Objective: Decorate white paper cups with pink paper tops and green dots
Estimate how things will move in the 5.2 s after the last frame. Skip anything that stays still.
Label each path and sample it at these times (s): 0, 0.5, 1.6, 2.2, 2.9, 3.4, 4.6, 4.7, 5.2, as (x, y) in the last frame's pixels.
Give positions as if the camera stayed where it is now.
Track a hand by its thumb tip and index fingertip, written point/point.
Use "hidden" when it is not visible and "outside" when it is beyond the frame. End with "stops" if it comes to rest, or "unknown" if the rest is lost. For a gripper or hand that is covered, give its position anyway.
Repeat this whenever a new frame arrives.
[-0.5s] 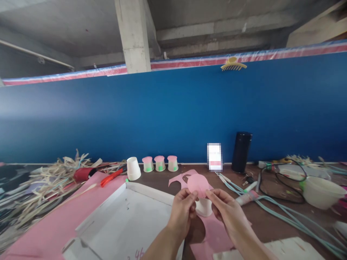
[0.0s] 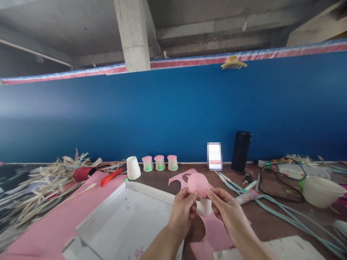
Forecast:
pink paper circle: (198, 185) (199, 186) (195, 186) (198, 185) (198, 180) (204, 192) (201, 191) stops
left hand: (198, 190)/(195, 198) (201, 192)/(199, 199) (200, 191)/(198, 199) (201, 191)/(200, 201) (194, 181)/(191, 191) (201, 188)/(193, 198) (201, 190)/(196, 199) stops
right hand: (206, 189)/(208, 196) (207, 189)/(211, 192) (204, 191)/(207, 186) (206, 192)/(210, 201) (228, 179)/(224, 184) (223, 182)/(217, 179) (203, 195)/(202, 181) stops

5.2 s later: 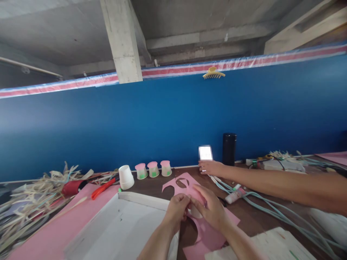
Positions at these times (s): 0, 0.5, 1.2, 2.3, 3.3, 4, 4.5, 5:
pink paper circle: (192, 194) (195, 194) (196, 197) stops
left hand: (191, 192)/(188, 203) (186, 202)/(192, 186) (191, 215)/(194, 189) (192, 216)/(194, 189) (192, 212)/(195, 190) (194, 220)/(193, 190) (191, 210)/(194, 189) (190, 211)/(193, 190)
right hand: (194, 198)/(193, 185) (193, 197)/(193, 184) (200, 192)/(194, 184) (204, 189)/(203, 186) (200, 191)/(193, 182) (205, 188)/(202, 177) (201, 191)/(197, 187) (202, 190)/(199, 183)

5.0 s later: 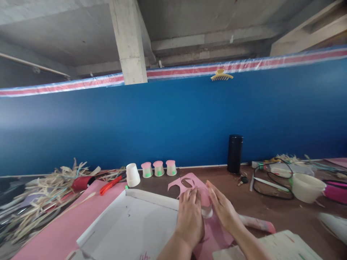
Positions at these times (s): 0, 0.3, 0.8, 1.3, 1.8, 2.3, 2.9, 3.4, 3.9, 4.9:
pink paper circle: (205, 198) (204, 197) (205, 196) (205, 198) (205, 199) (203, 197) (203, 196) (203, 197) (205, 198) (182, 180)
white paper cup: (207, 212) (207, 212) (207, 212) (207, 212) (207, 212) (207, 212) (207, 212) (207, 212) (208, 210) (186, 191)
left hand: (197, 210)/(200, 189) (201, 213)/(200, 190) (200, 213)/(199, 189) (199, 213)/(200, 189) (199, 215)/(199, 190) (200, 217)/(198, 189) (198, 214)/(200, 192) (186, 205)/(185, 182) (204, 212)/(184, 184) (185, 191)/(181, 181)
right hand: (209, 190)/(205, 183) (206, 194)/(209, 181) (203, 197)/(207, 183) (210, 191)/(211, 182) (214, 186)/(212, 179) (206, 197)/(203, 186) (203, 199)/(203, 186) (225, 182)/(225, 175) (226, 181)/(224, 177) (213, 189)/(210, 187)

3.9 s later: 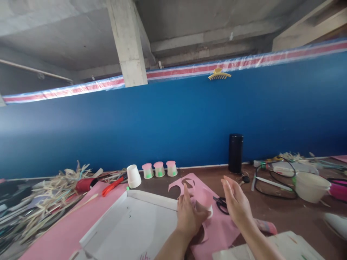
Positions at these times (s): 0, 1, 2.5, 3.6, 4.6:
pink paper circle: (204, 198) (181, 181) (154, 173) (150, 174) (150, 173)
white paper cup: (207, 210) (185, 192) (155, 180) stops
left hand: (203, 212)/(184, 184) (185, 191)/(180, 182) (160, 176)/(149, 180) (158, 182)/(142, 178) (152, 185)/(143, 177)
right hand: (225, 181)/(224, 177) (212, 189)/(209, 187) (208, 198)/(205, 198) (206, 200)/(203, 203) (205, 205)/(200, 209)

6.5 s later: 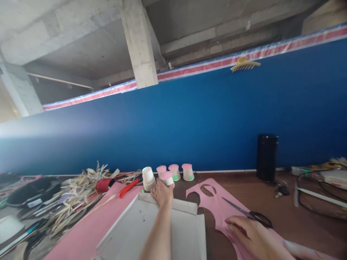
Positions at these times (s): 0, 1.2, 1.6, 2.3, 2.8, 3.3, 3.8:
left hand: (171, 184)/(158, 178) (173, 183)/(155, 179) (172, 188)/(152, 186) (172, 188)/(160, 185) stops

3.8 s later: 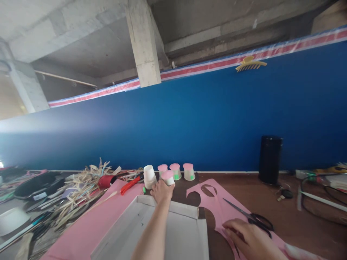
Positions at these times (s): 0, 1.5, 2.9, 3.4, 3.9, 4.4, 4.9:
white cardboard tray: (153, 232) (154, 249) hidden (158, 233) stops
left hand: (172, 184)/(163, 183) (171, 246)/(169, 227) unknown
right hand: (227, 228)/(223, 232) (258, 201)/(250, 199) (245, 209)/(235, 205) (242, 213)/(234, 210) (239, 213)/(233, 212) stops

